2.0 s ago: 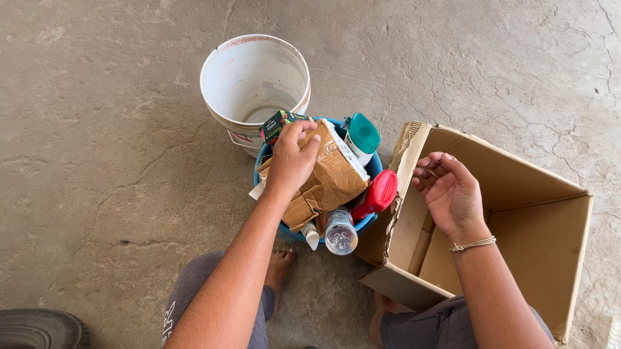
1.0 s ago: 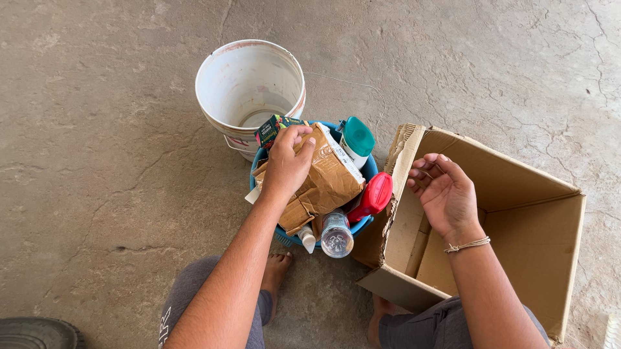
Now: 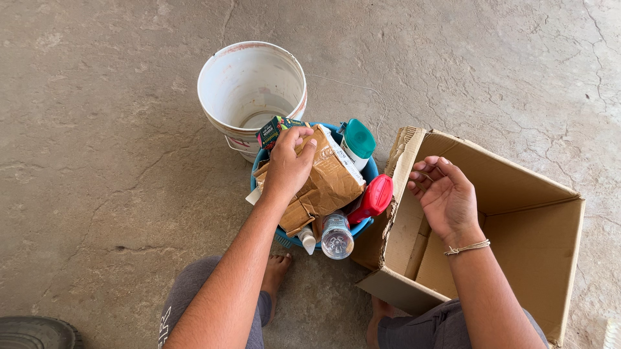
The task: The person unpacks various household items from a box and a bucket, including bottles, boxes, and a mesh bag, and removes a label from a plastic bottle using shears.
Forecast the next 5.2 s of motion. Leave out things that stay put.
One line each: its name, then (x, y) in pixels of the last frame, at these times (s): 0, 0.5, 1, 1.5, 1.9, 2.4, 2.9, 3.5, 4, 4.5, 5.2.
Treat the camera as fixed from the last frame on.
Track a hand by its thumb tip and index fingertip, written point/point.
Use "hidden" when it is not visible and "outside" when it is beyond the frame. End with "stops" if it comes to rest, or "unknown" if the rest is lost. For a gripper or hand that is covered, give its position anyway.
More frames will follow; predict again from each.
dark green soap box: (276, 128) (276, 128) (276, 128) (284, 126) (291, 110) (359, 159) (385, 152) (362, 163) (360, 169) (371, 164) (355, 155)
left hand: (314, 141)/(312, 134) (314, 142)/(312, 134) (298, 145)/(294, 136) (276, 144)/(266, 116) (284, 118)/(263, 105) (319, 136)/(318, 133) (383, 181)/(361, 115) (380, 194)/(379, 137) (371, 191)/(386, 152) (368, 186)/(376, 141) (368, 174)/(388, 147)
right hand: (443, 160)/(431, 163) (443, 160)/(432, 164) (445, 160)/(435, 163) (446, 160)/(434, 163) (444, 159)/(433, 162) (433, 155)/(420, 156) (419, 158)/(399, 148) (401, 171)/(391, 149) (387, 179)/(389, 157) (405, 168)/(407, 144) (381, 175)/(385, 166)

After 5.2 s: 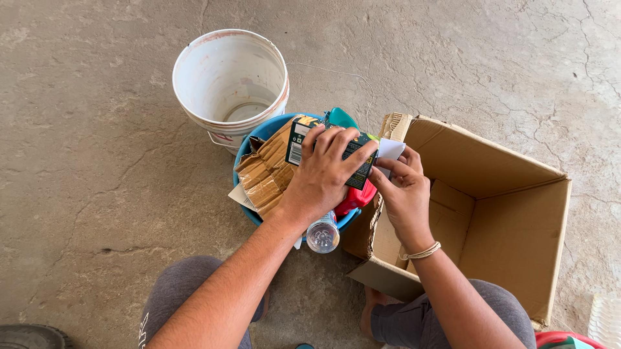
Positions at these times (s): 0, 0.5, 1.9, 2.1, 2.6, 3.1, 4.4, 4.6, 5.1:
dark green soap box: (338, 152) (348, 159) (348, 145) (357, 139) (374, 150) (370, 163) (365, 176) (365, 180) (372, 179)
clear plastic wrapper: hidden hidden (405, 184) (408, 192) (406, 193) (405, 198) (406, 199) (401, 199) (398, 195)
left hand: (355, 170)/(374, 141) (349, 175)/(371, 140) (348, 140)/(329, 104) (357, 155)/(340, 99) (362, 170)/(355, 128) (368, 170)/(368, 131) (366, 177)/(366, 142) (367, 180)/(378, 143) (368, 176)/(376, 143)
right hand: (369, 171)/(373, 160) (388, 167)/(391, 172) (417, 163)/(411, 153) (423, 171)/(409, 172) (407, 157)/(418, 171) (401, 160)/(413, 128) (399, 164)/(397, 151) (395, 165)/(393, 148) (396, 157)/(396, 132)

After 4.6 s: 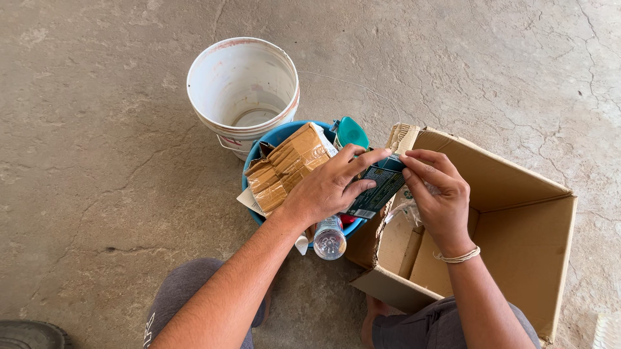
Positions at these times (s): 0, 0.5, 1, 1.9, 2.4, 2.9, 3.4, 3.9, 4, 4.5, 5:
dark green soap box: (378, 186) (385, 185) (385, 188) (378, 184) (378, 178) (461, 172) (396, 199) stops
clear plastic wrapper: (408, 207) (406, 203) (410, 209) (406, 208) (408, 204) (476, 200) (473, 187) (411, 172) (400, 173) (300, 118) (240, 93)
left hand: (376, 187)/(388, 151) (377, 183)/(387, 151) (377, 176)/(386, 147) (380, 182)/(382, 162) (377, 171)/(380, 144) (350, 149)/(347, 135) (348, 151)/(346, 141) (390, 177)/(378, 157) (396, 193)/(383, 149) (297, 121)/(299, 125) (238, 96)/(238, 98)
right hand: (404, 173)/(402, 157) (405, 165)/(406, 141) (394, 176)/(397, 152) (394, 175)/(395, 157) (399, 176)/(408, 147) (470, 169)/(488, 152) (483, 149)/(487, 153) (438, 149)/(430, 150) (428, 150)/(420, 150) (426, 152)/(404, 156) (415, 161)/(401, 164)

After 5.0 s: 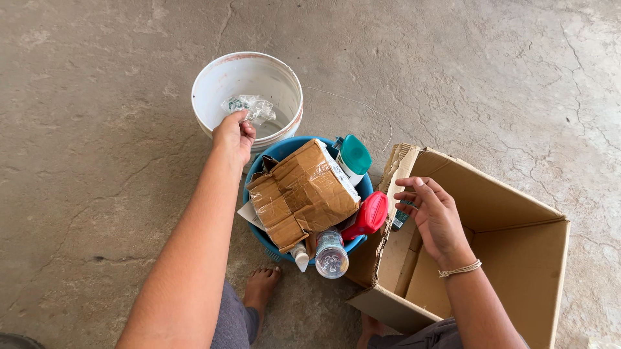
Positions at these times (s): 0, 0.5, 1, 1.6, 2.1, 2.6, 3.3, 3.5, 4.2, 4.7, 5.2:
clear plastic wrapper: (249, 108) (256, 119) (263, 134) stops
small taped cardboard box: (302, 195) (302, 195) (313, 199) (325, 199) (336, 181) (332, 138) (377, 174) (427, 223) (436, 195) (436, 175) (424, 197)
left hand: (244, 110)/(245, 112) (228, 86)/(230, 96) (317, 182)/(307, 138) (312, 202)/(306, 138) (311, 176)/(296, 115) (298, 138)/(275, 72) (296, 126)/(303, 142) (302, 153)/(323, 171) (358, 224)/(325, 128) (312, 151)/(325, 147) (324, 180)/(338, 155)
right hand: (419, 181)/(406, 183) (414, 184)/(404, 188) (420, 184)/(410, 188) (419, 183)/(409, 188) (370, 215)/(371, 202) (365, 220)/(366, 200) (377, 201)/(412, 160) (388, 214)/(405, 162) (392, 193)/(466, 158) (476, 185)/(455, 178) (461, 179)/(442, 171)

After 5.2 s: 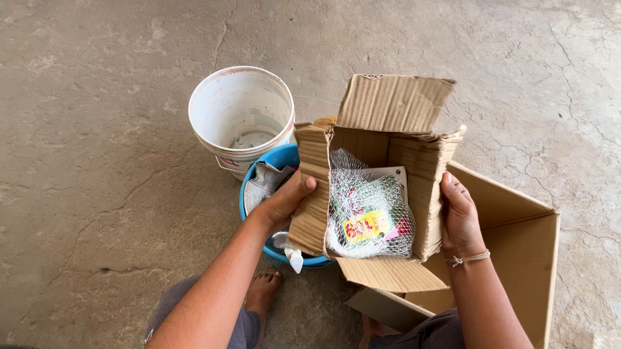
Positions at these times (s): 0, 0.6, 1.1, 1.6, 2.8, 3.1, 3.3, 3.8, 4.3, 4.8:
small taped cardboard box: (374, 184) (373, 182) (352, 148) (360, 158) (348, 148) (360, 154) (380, 169) (468, 199) (396, 253) (396, 253)
white mesh bag with green label: (367, 211) (365, 206) (513, 208) (404, 231) (423, 227) (420, 247) (430, 252) (607, 293) (482, 228) (402, 235)
thank-you card: (390, 178) (390, 178) (390, 178) hidden (435, 152) (418, 183) (437, 184) (470, 168) (504, 151) (393, 161)
left hand: (312, 182)/(328, 158) (339, 191)/(318, 142) (305, 162)/(288, 126) (342, 197)/(314, 126) (302, 155)/(285, 123) (325, 163)/(308, 134) (359, 170)/(339, 148) (426, 189)/(397, 180) (386, 143)/(400, 152) (352, 156)/(359, 156)
right hand: (447, 175)/(429, 169) (372, 214)/(367, 197) (490, 171)/(488, 177) (398, 193)/(409, 185) (445, 185)/(442, 167) (446, 211)/(439, 195) (467, 218)/(454, 205) (570, 222)/(565, 210) (499, 182)/(493, 178) (406, 183)/(395, 170)

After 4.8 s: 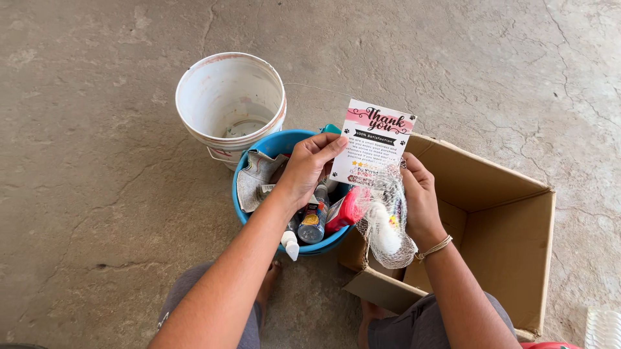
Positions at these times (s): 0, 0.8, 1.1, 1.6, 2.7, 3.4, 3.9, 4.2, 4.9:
white mesh bag with green label: (386, 221) (393, 209) (386, 214) (369, 236) (370, 223) (356, 207) (341, 178) (335, 167) (332, 146)
thank-you card: (374, 143) (259, 150) (203, 165) (234, 174) (262, 145) (177, 114) stops
white plastic bucket: (231, 106) (231, 106) (231, 106) (231, 106) (231, 106) (232, 106) (193, 144) (190, 152) (184, 154)
left hand: (341, 142)/(349, 143) (264, 152)/(252, 130) (210, 126)/(273, 132) (282, 149)/(299, 130) (267, 132)/(269, 148) (223, 160)/(221, 141) (216, 172)/(217, 172) (241, 165)/(238, 168) (299, 146)/(306, 144)
right hand: (398, 169)/(386, 156) (414, 163)/(402, 157) (406, 166)/(396, 161) (373, 175)/(350, 186) (379, 163)/(376, 161) (395, 168)/(393, 155) (376, 172)/(379, 148) (375, 165)/(374, 148) (359, 171)/(352, 157)

